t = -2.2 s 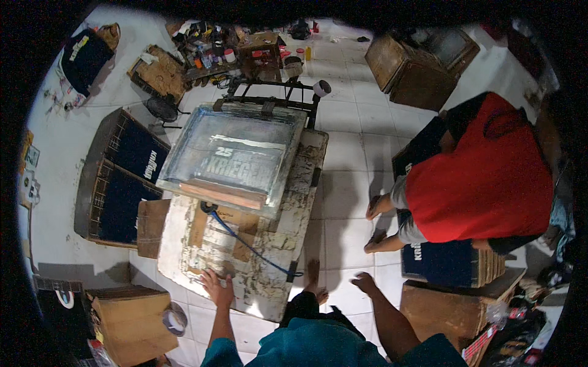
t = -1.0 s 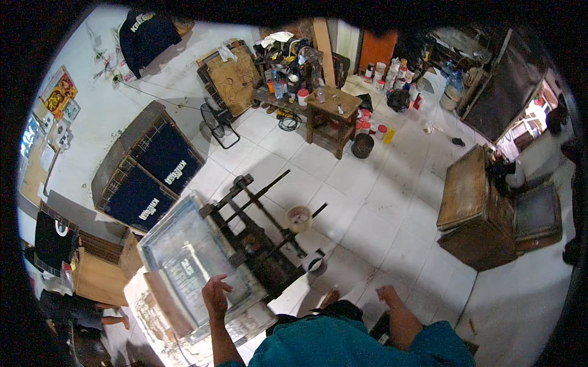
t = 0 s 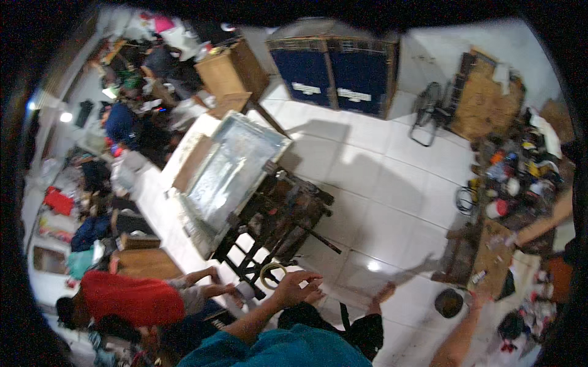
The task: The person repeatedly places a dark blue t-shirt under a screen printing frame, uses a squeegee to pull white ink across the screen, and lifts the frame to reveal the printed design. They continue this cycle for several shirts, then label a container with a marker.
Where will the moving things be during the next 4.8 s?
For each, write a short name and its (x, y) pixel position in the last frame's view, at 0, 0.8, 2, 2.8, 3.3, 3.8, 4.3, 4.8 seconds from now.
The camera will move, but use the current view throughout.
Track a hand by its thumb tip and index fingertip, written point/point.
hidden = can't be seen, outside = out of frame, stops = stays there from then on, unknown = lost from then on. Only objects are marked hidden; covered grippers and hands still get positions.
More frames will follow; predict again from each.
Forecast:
clear spray bottle with purple nozzle: (496, 241) (496, 237) (184, 341) (153, 292) (158, 281) (152, 286) (155, 287) (166, 284)
left hand: (320, 283)/(320, 276) (359, 294)/(353, 289) (265, 332)/(244, 298) (238, 323)/(242, 322) (216, 283)/(217, 281) (233, 314)/(235, 316) (227, 301)/(228, 300) (230, 305)/(232, 305)
right hand: (459, 293)/(460, 293) (477, 250)/(478, 251) (218, 313)/(219, 302) (204, 271)/(212, 269) (209, 250)/(216, 249) (202, 270)/(205, 268) (201, 266)/(209, 263) (214, 253)/(224, 252)

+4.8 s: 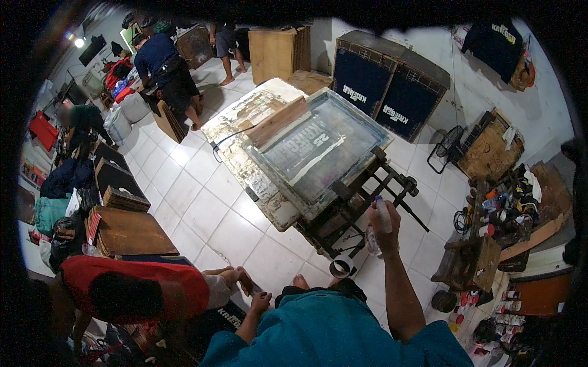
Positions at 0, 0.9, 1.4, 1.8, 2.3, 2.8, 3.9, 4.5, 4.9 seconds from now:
clear spray bottle with purple nozzle: (379, 228) (355, 236) (338, 258) (299, 288) (408, 304) (498, 260) (492, 264) hidden hidden
left hand: (270, 293)/(268, 295) (269, 297)/(264, 299) (285, 312)/(281, 314) (263, 321)/(263, 323) (275, 298)/(273, 299) (381, 308)/(375, 303) (325, 326)/(318, 321) (250, 297)/(249, 298) (225, 287)/(227, 290)
right hand: (374, 210)/(376, 212) (348, 225)/(352, 223) (334, 252)/(334, 238) (303, 294)/(308, 283) (398, 305)/(404, 301) (489, 262)/(490, 263) (413, 304)/(412, 304) (278, 252)/(283, 245) (247, 196)/(259, 188)

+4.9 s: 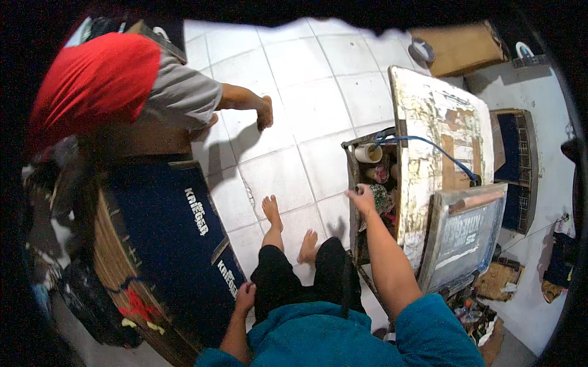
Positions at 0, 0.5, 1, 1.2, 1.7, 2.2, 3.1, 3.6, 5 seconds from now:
white plastic ink container with blue stirrer: (368, 153) (365, 156) (351, 163) (320, 181) (432, 109) (482, 122) (510, 112) hidden hidden
board with black printed t-shirt: (522, 44) (522, 44) (522, 44) (522, 44) (522, 44) (522, 44) (522, 44) (522, 44) (515, 26)
left hand: (254, 285)/(250, 281) (238, 270)/(236, 270) (251, 221)/(249, 221) (263, 209)/(259, 206) (263, 102)/(262, 103) (324, 4)/(319, 9) outside (427, 5)/(424, 7) unknown
right hand: (346, 192)/(361, 186) (363, 156)/(387, 155) (345, 167)/(370, 162) (312, 190)/(341, 171) (417, 122)/(455, 106) (465, 111)/(489, 141) (494, 83)/(519, 107) (412, 69)/(411, 83) unknown

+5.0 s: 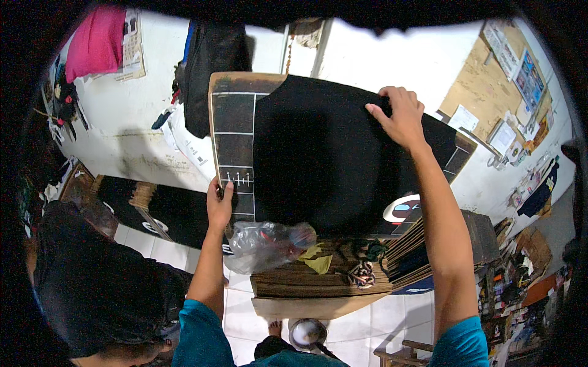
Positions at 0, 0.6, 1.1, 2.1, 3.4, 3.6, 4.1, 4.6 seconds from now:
board with black printed t-shirt: (331, 156) (351, 149) (430, 165) (409, 162) (354, 173) (357, 174) (374, 151) (374, 151)
white marker pen: hidden hidden hidden hidden (200, 102) (238, 168) (393, 309) outside
left hand: (230, 184)/(223, 177) (246, 182)/(236, 171) (257, 157)/(250, 149) (256, 98)/(259, 93) (151, 121)/(159, 106) (205, 167)/(208, 155) (387, 312)/(394, 301) outside
right hand: (371, 106)/(385, 94) (406, 94)/(424, 103) (501, 117)/(508, 122) (482, 118)/(491, 126) (422, 114)/(431, 120) (421, 121)/(433, 118) (398, 327)/(398, 309) outside

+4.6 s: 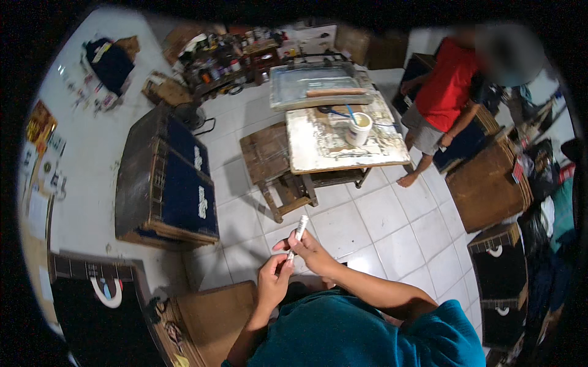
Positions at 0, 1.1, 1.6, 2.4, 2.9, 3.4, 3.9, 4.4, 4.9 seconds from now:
white plastic ink container with blue stirrer: (358, 128) (358, 128) (358, 128) (364, 88) (404, 85) (423, 88) (427, 92) stops
white marker pen: (298, 237) (421, 109) (406, 103) (401, 59) (431, 58) (446, 63) stops
left hand: (290, 263)/(289, 259) (313, 150)/(310, 147) (346, 158)/(333, 137) (377, 91)/(351, 92) (421, 86)/(386, 86) (440, 90)/(403, 86) (444, 95)/(406, 90) (446, 98)/(406, 93) (446, 99)/(405, 95)
right hand: (288, 241)/(285, 243) (410, 108)/(413, 112) (397, 103)/(398, 106) (395, 64)/(390, 62) (428, 65)/(425, 60) (442, 72)/(443, 63) stops

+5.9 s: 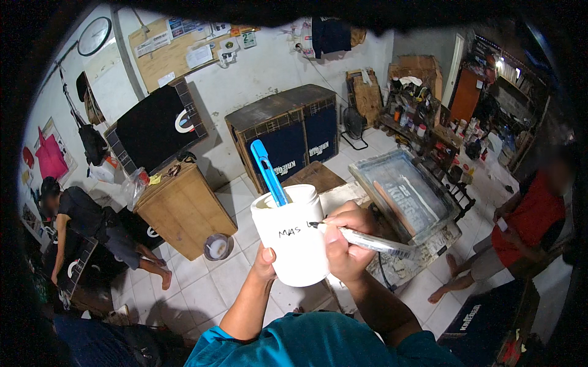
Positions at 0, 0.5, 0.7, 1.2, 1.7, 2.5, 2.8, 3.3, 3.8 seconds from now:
white marker pen: (363, 239) (364, 239) (364, 239) (372, 246) (339, 273) (344, 267) (351, 266) (354, 263) (360, 258)
left hand: (269, 254)/(296, 215) (268, 256)/(296, 217) (268, 257)/(297, 218) (268, 255)/(295, 217) (275, 243)/(295, 209) stops
right hand: (323, 230)/(328, 222) (326, 229)/(331, 222) (326, 229)/(332, 225) (332, 235)/(337, 227) (301, 257)/(308, 245) (310, 252)/(316, 239) (314, 254)/(322, 238) (317, 253)/(325, 234) (322, 248)/(330, 231)

